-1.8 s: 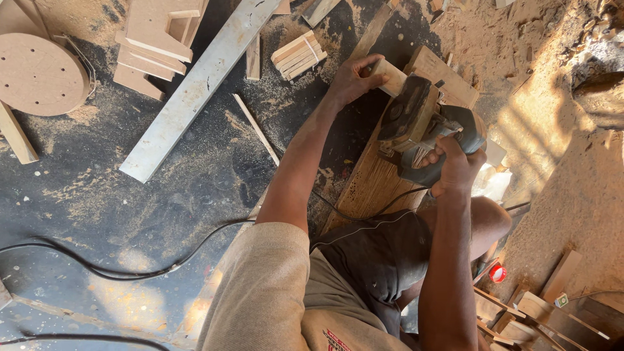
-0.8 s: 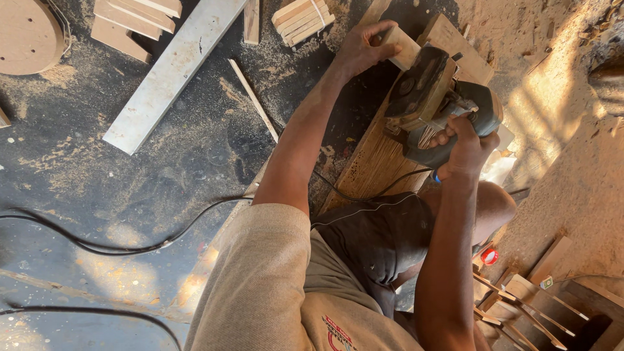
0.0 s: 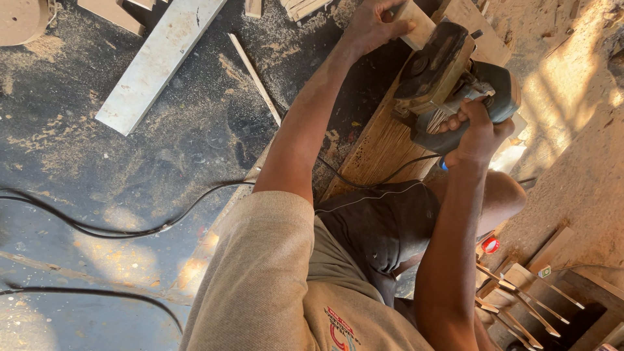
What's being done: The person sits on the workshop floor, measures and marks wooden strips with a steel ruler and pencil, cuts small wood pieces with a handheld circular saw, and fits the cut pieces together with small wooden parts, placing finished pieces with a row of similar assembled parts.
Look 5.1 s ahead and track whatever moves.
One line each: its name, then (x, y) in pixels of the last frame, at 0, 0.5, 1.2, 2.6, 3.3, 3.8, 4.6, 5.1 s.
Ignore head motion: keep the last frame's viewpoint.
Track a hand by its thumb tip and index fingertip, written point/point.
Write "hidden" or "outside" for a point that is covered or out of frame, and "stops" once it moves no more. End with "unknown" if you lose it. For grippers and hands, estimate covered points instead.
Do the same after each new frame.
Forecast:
handheld circular saw: (453, 86) (454, 83) (456, 80) (460, 76) (464, 71) (466, 66) (470, 64) (464, 47)
small pale wooden block: (414, 23) (416, 26) (418, 29) (418, 29) (416, 26) (416, 27) (340, 44) (300, 62)
left hand: (426, 21)/outside (424, 20)/(412, 6) (426, 21)/(409, 12) (431, 21)/(414, 4) (430, 20)/outside (428, 20)/outside (335, 45)/(334, 17) (293, 70)/(284, 50)
right hand: (469, 100)/(472, 108) (471, 98)/(473, 107) (473, 95)/(477, 102) (476, 91)/(478, 97) (479, 84)/(481, 90) (479, 81)/(479, 85) (477, 71)/(494, 65) (491, 66)/(494, 70)

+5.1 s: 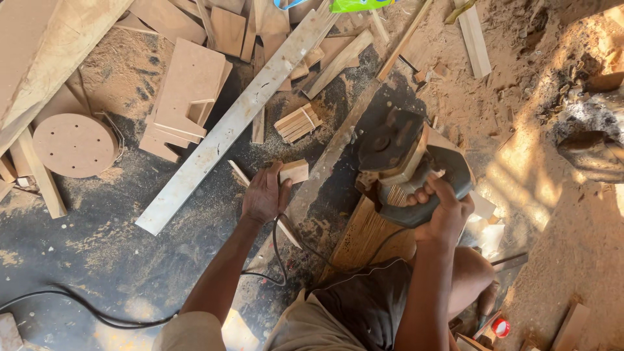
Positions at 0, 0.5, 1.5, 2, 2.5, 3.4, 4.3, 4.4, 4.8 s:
handheld circular saw: (409, 166) (360, 106) (379, 95) stops
small pale wooden block: (293, 173) (294, 171) (289, 171) (337, 211) (433, 265) outside (503, 347) (495, 338) outside
left hand: (288, 179)/(281, 164) (289, 178)/(280, 163) (292, 182)/(272, 160) (330, 223)/(325, 190) (417, 272)/(445, 251) (481, 345)/(502, 327) outside/(494, 326) (491, 350)/(489, 318) outside/(495, 339)
right hand: (434, 176)/(437, 179) (397, 104)/(403, 112) (452, 99)/(443, 102) (381, 204)/(366, 189) (463, 251)/(445, 240) outside outside outside outside

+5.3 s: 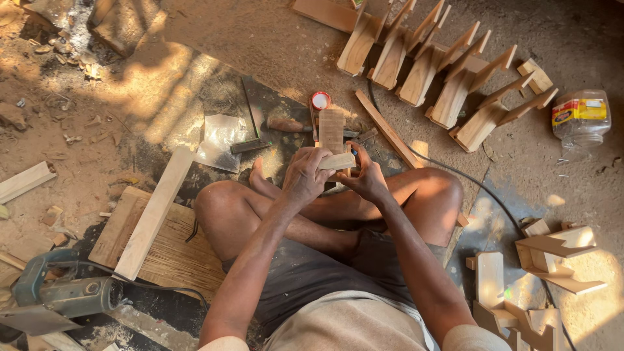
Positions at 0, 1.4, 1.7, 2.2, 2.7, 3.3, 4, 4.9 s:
left hand: (334, 170)/(329, 154) (319, 167)/(325, 158) (321, 166)/(317, 165) (330, 164)/(326, 174) (336, 155)/(333, 162) (337, 175)/(339, 159) (333, 184)/(332, 165) (341, 169)/(333, 161)
right hand: (339, 175)/(349, 141) (346, 167)/(337, 159) (340, 172)/(338, 157) (344, 173)/(345, 154) (345, 170)/(344, 153) (355, 168)/(348, 153) (354, 170)/(347, 157) (353, 170)/(348, 159)

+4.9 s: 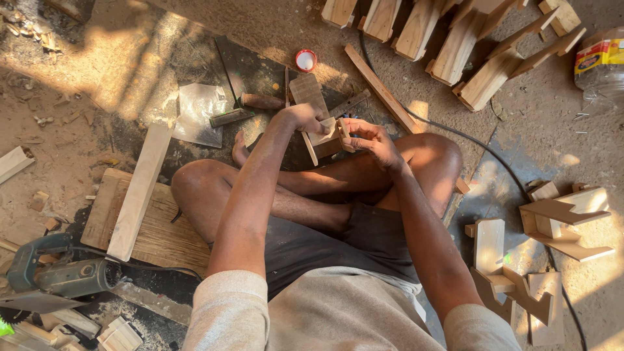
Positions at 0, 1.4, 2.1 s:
left hand: (332, 136)/(324, 126) (327, 144)/(323, 128) (321, 144)/(323, 122)

